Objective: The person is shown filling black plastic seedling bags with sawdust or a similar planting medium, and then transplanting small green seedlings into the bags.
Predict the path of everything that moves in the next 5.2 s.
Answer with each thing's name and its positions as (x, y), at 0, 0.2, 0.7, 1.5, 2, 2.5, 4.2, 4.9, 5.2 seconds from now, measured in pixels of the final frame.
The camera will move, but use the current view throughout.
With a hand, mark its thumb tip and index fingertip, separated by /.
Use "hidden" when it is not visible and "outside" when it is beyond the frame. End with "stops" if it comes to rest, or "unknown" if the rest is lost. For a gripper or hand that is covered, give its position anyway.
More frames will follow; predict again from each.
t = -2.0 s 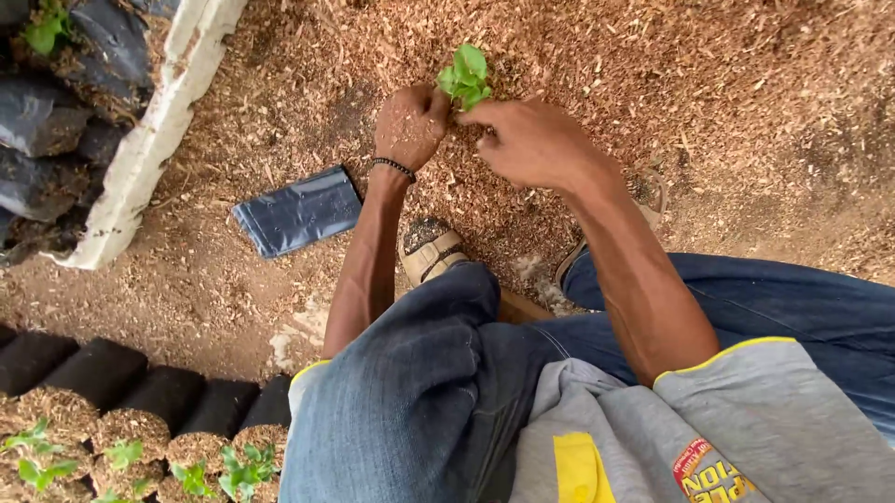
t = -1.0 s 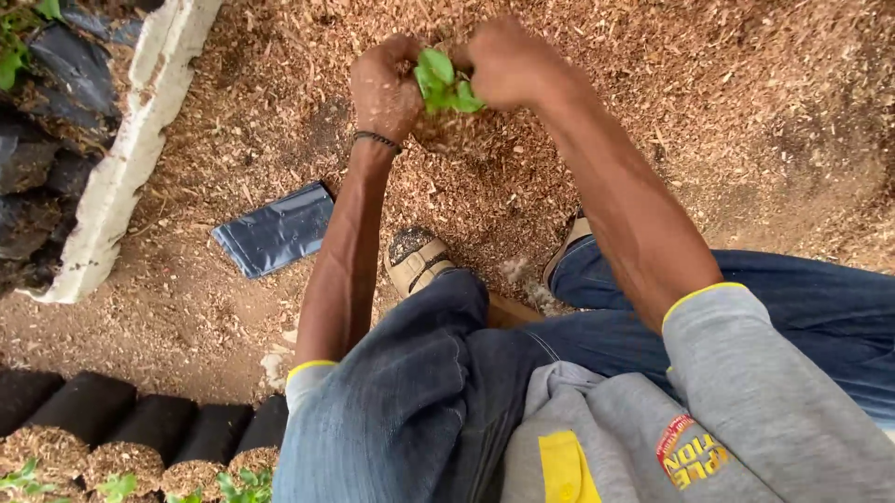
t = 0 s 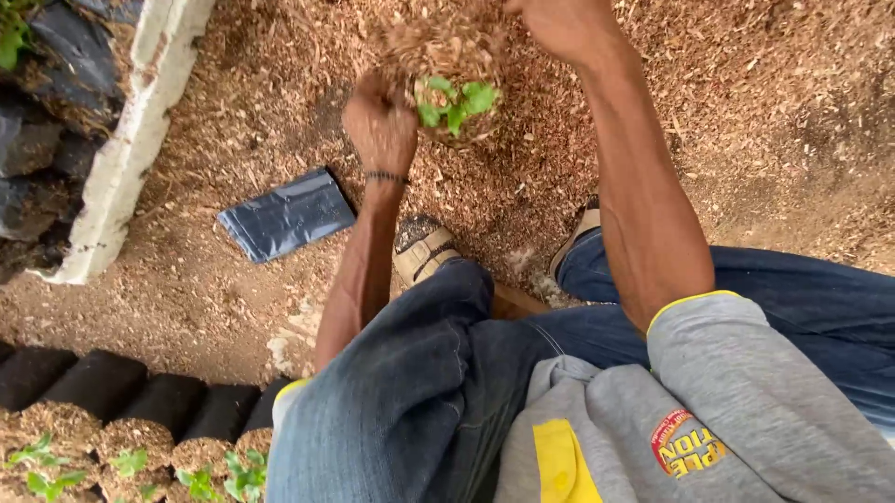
sawdust-filled black bag with green seedling: (456, 108) (462, 116) (462, 102) (460, 104) (467, 114) (460, 111) (381, 362) (417, 502) (410, 428)
left hand: (398, 93)/(396, 108) (438, 117)/(401, 85) (471, 115)/(430, 70) (458, 122)/(439, 88) (422, 91)/(416, 63) (436, 115)/(416, 88) (360, 402)/(360, 377) outside/(418, 489) (489, 498)/(499, 466)
right hand: (518, 51)/(479, 10) (507, 154)/(507, 81) (502, 87)/(494, 61) (507, 84)/(515, 47) (520, 68)/(493, 41) (490, 91)/(447, 66) unknown

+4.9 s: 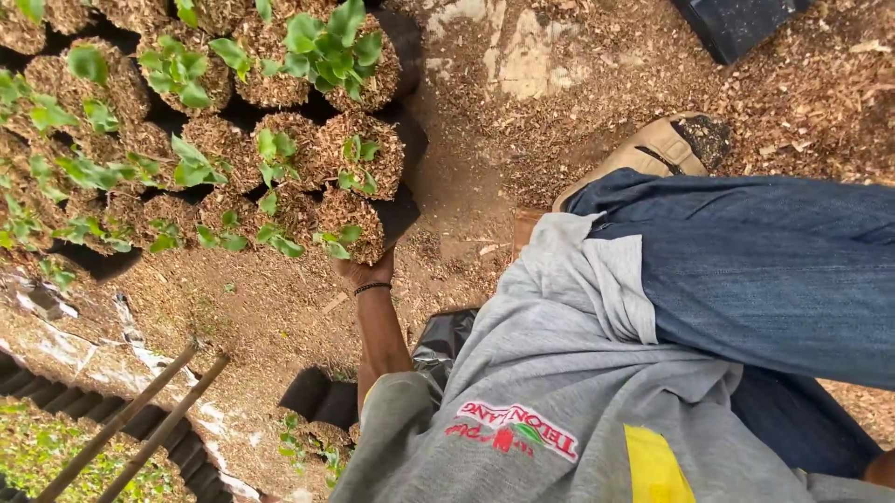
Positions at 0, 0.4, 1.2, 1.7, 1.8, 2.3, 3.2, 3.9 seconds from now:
sawdust-filled black bag with green seedling: (361, 224) (396, 176) hidden hidden hidden hidden hidden hidden
black plastic planting bag: (738, 21) (738, 21) outside outside outside outside outside outside
left hand: (342, 230)/(374, 219) (373, 286)/(404, 284) (785, 59)/outside outside outside outside outside outside

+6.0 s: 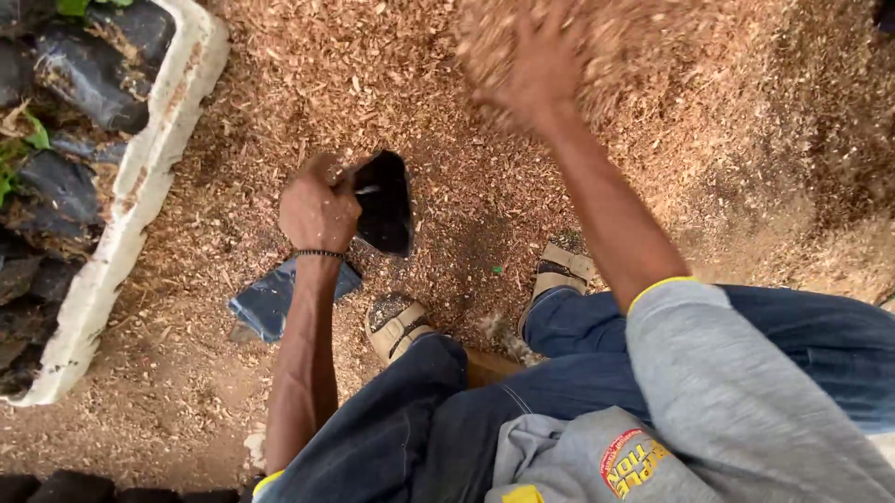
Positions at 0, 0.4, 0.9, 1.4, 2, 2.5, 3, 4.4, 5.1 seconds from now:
black plastic planting bag: (380, 203) (373, 194) (375, 178) (395, 171) (401, 192) (409, 189) (402, 183) (414, 193) (410, 198)
left hand: (349, 178)/(337, 157) (349, 185)/(322, 142) (386, 205)/(383, 169) (360, 205)/(346, 172) (376, 203)/(351, 177) (360, 186)/(363, 173) (352, 192)/(346, 177) (399, 225)/(358, 201) (397, 223)/(371, 218)

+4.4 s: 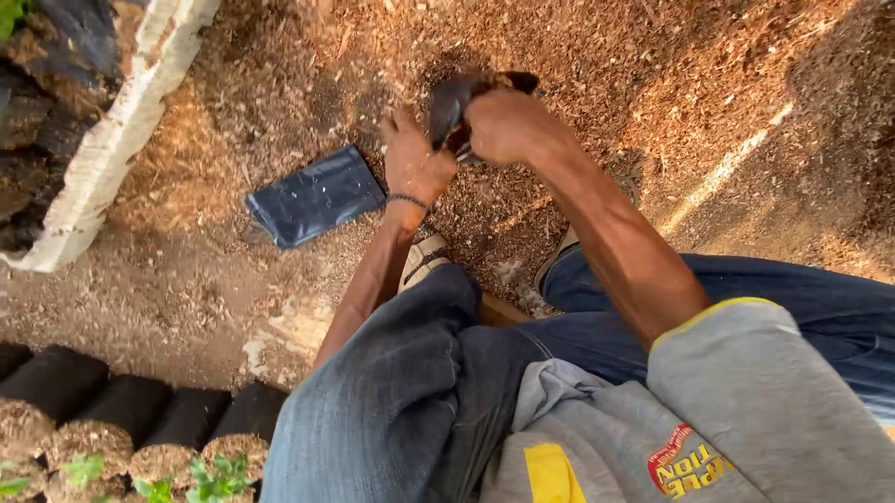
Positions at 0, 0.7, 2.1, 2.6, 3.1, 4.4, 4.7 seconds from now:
black plastic planting bag: (468, 112) (459, 119) (489, 128) (477, 108) (474, 102) (487, 111) (493, 110)
left hand: (443, 145)/(405, 112) (439, 145)/(412, 135) (466, 149)/(462, 128) (441, 134)/(427, 111) (440, 125)/(427, 110) (445, 140)/(456, 131) (437, 138)/(442, 115)
right hand: (485, 134)/(477, 142) (450, 135)/(441, 137) (490, 156)/(483, 157) (469, 116)/(473, 123) (467, 116)/(464, 122) (486, 127)/(478, 127) (502, 128)/(489, 126)

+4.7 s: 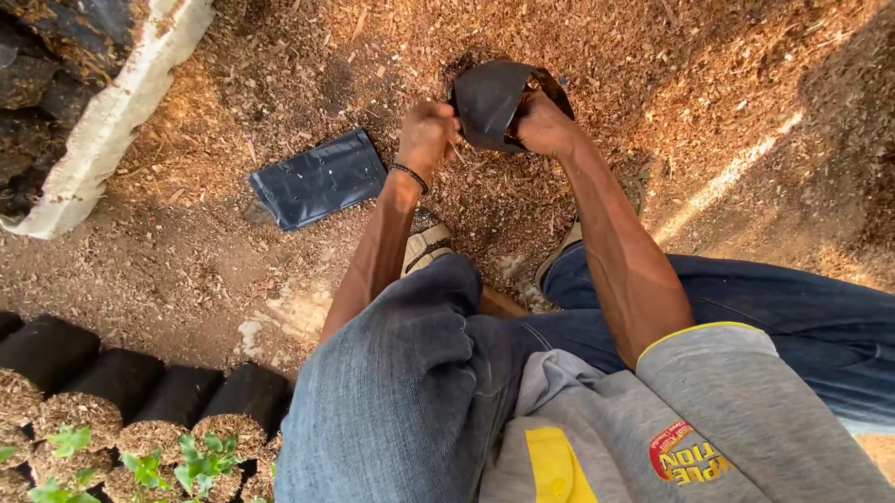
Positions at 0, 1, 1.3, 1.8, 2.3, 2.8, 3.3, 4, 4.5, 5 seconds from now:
black plastic planting bag: (503, 105) (497, 96) (485, 120) (492, 98) (494, 96) (500, 98) (500, 82) (483, 93) (491, 84) (475, 92)
left hand: (447, 128)/(453, 107) (452, 137)/(427, 91) (457, 141)/(429, 117) (457, 109)/(430, 67) (442, 96)/(435, 59) (460, 98)/(448, 75) (456, 112)/(451, 82) (457, 113)/(433, 93) (443, 99)/(411, 59) (470, 138)/(456, 133)
right hand: (511, 124)/(498, 122) (471, 112)/(466, 118) (480, 112)/(478, 119) (493, 109)/(491, 114) (485, 119)/(484, 124) (483, 112)/(490, 119) (500, 137)/(492, 135) (499, 129)/(503, 132) (475, 135)/(488, 126) (569, 35)/(599, 21)

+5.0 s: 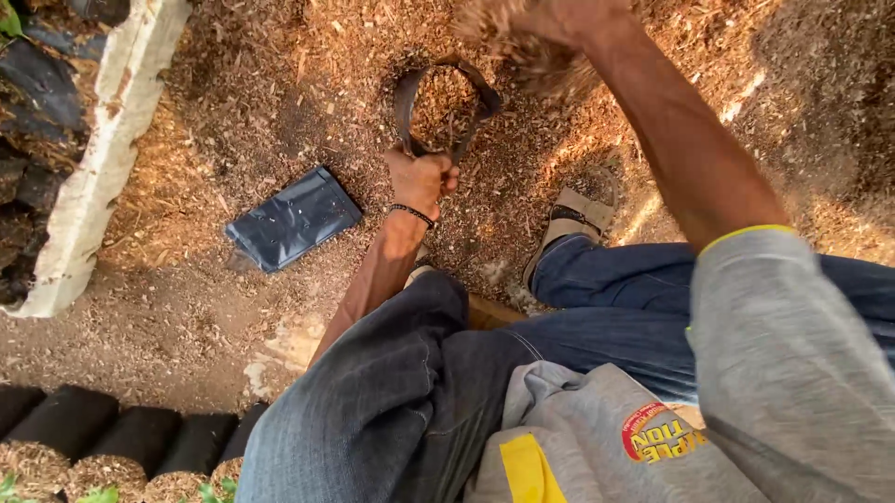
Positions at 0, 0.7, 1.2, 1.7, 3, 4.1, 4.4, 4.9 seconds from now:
black plastic planting bag: (443, 108) (448, 126) (449, 116) (449, 120) (444, 125) (404, 122) stops
green seedling in small black bag: hidden hidden hidden hidden hidden outside (20, 168) (315, 68)
left hand: (442, 155)/(430, 151) (422, 98)/(402, 75) (397, 110)/(386, 87) (408, 49)/(405, 35) (427, 96)/(424, 86) (39, 154)/outside (71, 164)/outside (340, 136)/(280, 69)
right hand: (525, 38)/(554, 19) (487, 75)/(474, 69) (444, 139)/(440, 134) (522, 139)/(481, 78) (459, 113)/(463, 72) (521, 36)/(527, 1) (482, 52)/(483, 24) (317, 140)/(299, 48)

